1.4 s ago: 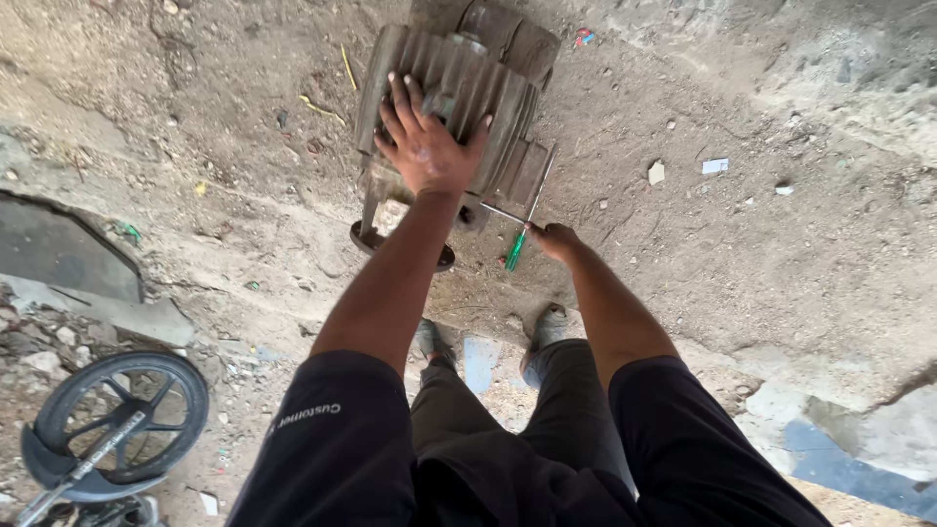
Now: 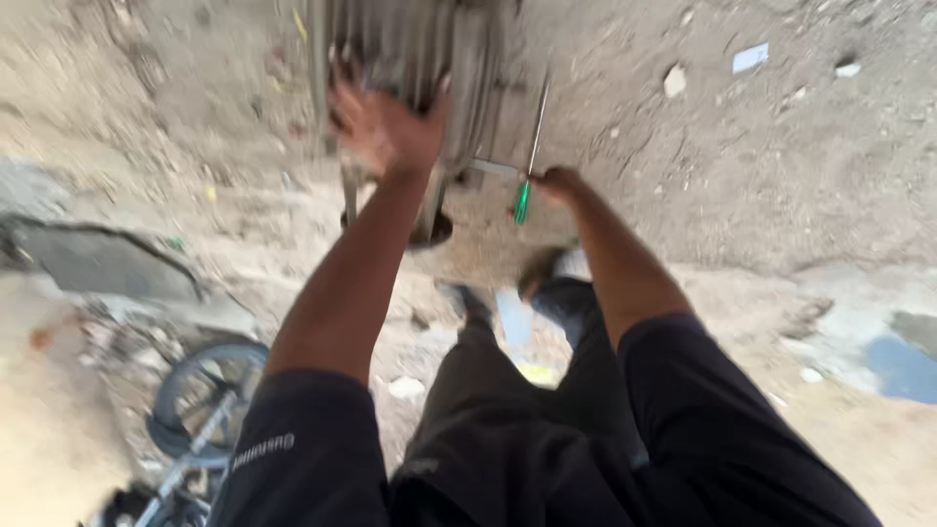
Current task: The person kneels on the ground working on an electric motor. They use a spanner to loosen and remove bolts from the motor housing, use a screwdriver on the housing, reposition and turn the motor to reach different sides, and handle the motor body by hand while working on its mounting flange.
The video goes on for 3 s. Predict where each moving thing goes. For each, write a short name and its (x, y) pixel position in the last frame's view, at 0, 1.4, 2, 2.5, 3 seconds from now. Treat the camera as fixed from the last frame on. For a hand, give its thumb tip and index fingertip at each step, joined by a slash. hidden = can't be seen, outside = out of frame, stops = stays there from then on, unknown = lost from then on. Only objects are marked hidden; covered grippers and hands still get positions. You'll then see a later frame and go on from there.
steel ring spanner: (511, 171) (496, 167) (500, 173) (503, 174) (487, 187)
left hand: (454, 76)/(353, 60) (477, 162)/(514, 72) (479, 159)/(497, 70) (479, 156)/(498, 70) (481, 151)/(504, 62)
right hand: (498, 171)/(535, 195) (509, 165)/(531, 185) (498, 169)/(528, 196) (502, 164)/(524, 191) (484, 196)/(497, 185)

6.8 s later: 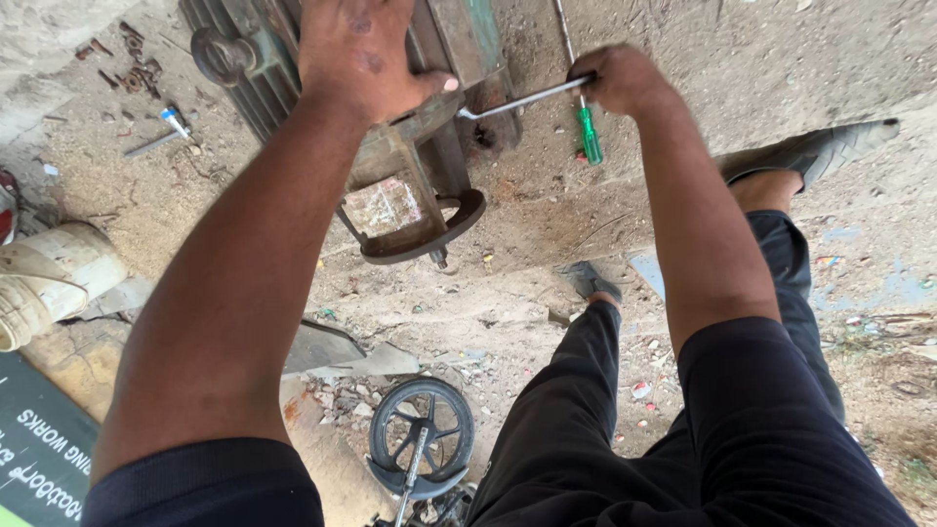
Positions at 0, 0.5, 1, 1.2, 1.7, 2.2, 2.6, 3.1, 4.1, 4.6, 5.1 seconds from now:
steel ring spanner: (536, 97) (541, 107) (478, 140) (434, 147) (507, 157) (526, 170) (528, 180) (526, 138) (519, 89) (472, 146) (472, 178)
right hand: (567, 88)/(558, 85) (567, 97)/(562, 90) (463, 164)/(466, 144) (391, 216)/(402, 185) (513, 151)/(514, 142) (528, 171)/(536, 160) (540, 184)/(534, 168) (546, 143)/(535, 115) (523, 73)/(533, 68) (475, 192)/(473, 167) (441, 218)/(459, 210)

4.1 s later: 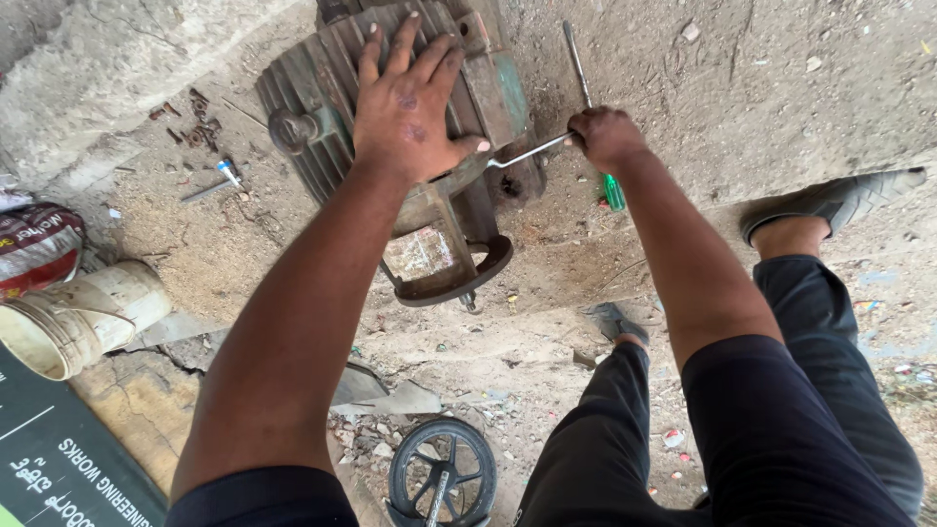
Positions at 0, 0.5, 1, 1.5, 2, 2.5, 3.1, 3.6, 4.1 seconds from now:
steel ring spanner: (545, 146) (501, 200) (501, 228) (553, 202) (569, 195) (547, 161) (546, 158) (552, 154) (476, 204)
right hand: (548, 132)/(558, 128) (504, 242)/(502, 218) (472, 266)/(489, 258) (575, 190)/(584, 191) (588, 173)/(580, 170) (546, 148)/(554, 142) (543, 140)/(553, 138) (557, 140)/(573, 141) (431, 276)/(445, 233)

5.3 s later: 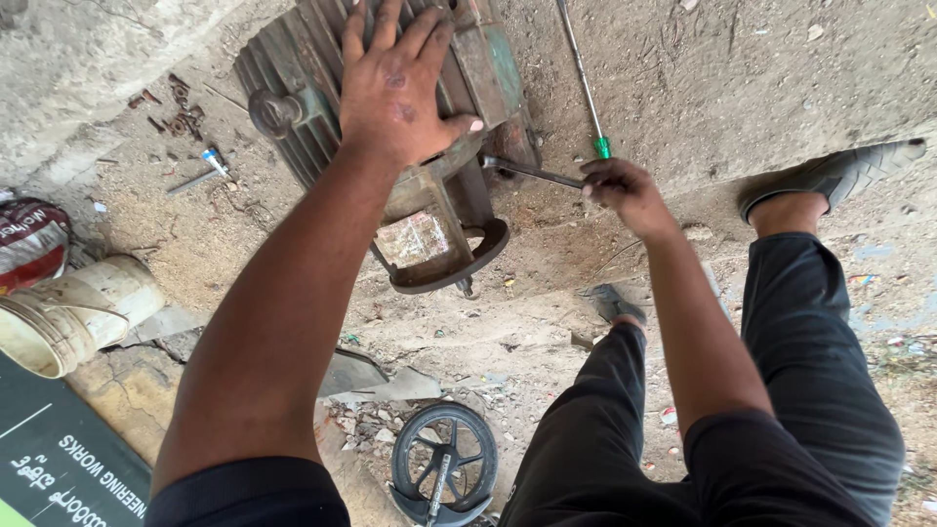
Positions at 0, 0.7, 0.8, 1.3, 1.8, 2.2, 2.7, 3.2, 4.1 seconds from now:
steel ring spanner: (548, 176) (530, 185) (533, 180) (556, 162) (548, 142) (546, 132) (534, 150) (475, 163) (618, 116)
right hand: (573, 186)/(572, 157) (544, 194)/(549, 186) (547, 183)/(541, 168) (559, 160)/(552, 150) (547, 137)/(538, 129) (534, 127)/(539, 120) (546, 157)/(559, 153) (429, 207)/(443, 210) (621, 172)/(612, 154)

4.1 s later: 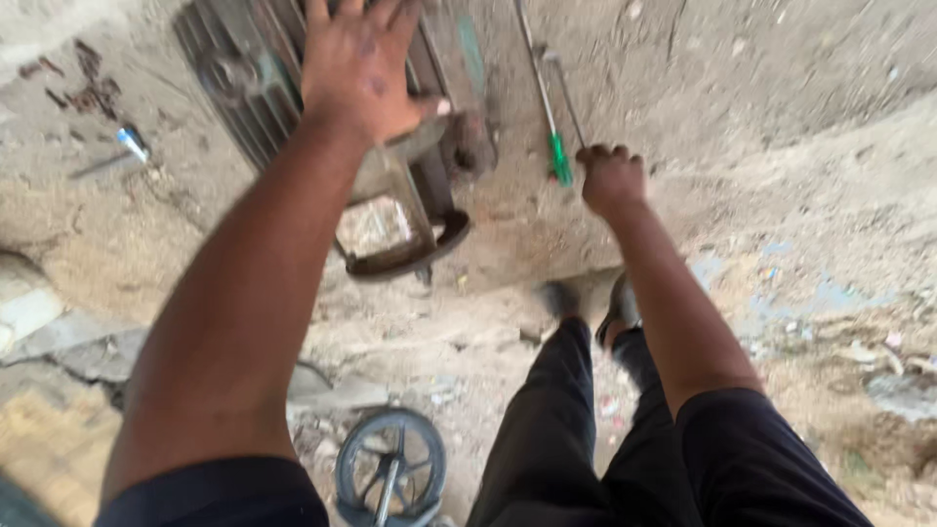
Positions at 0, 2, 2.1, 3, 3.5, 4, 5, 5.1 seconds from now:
steel ring spanner: (571, 111) (587, 89) stops
right hand: (575, 164)/(566, 147) (426, 124)/(427, 121) (427, 126)/(428, 125) (435, 120)/(433, 120) (436, 106)/(430, 106) (419, 92)/(409, 98) (426, 78)/(419, 82) (423, 79)/(420, 80)

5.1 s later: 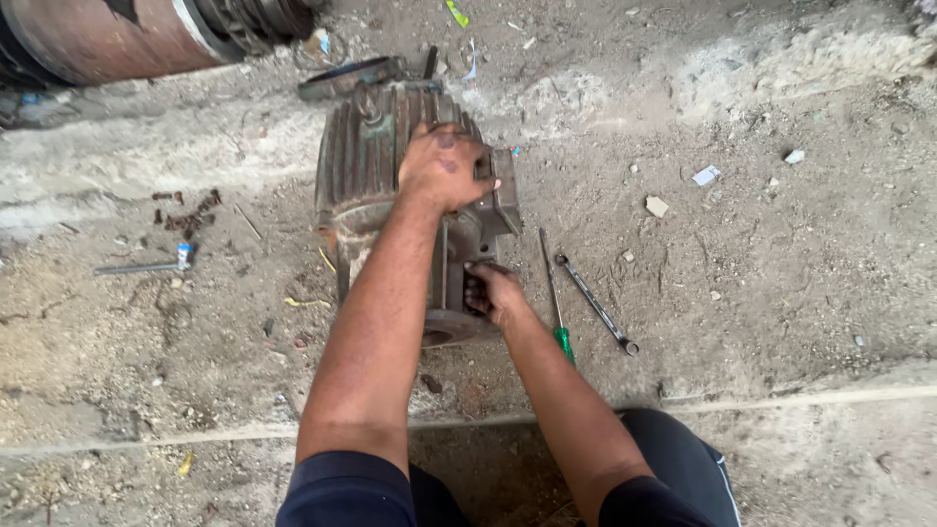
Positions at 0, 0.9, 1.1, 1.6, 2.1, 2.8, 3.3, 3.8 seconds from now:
left hand: (495, 189)/(479, 157) (494, 183)/(478, 154) (495, 181)/(473, 158) (495, 173)/(473, 157) (496, 174)/(475, 152) (497, 171)/(477, 154) stops

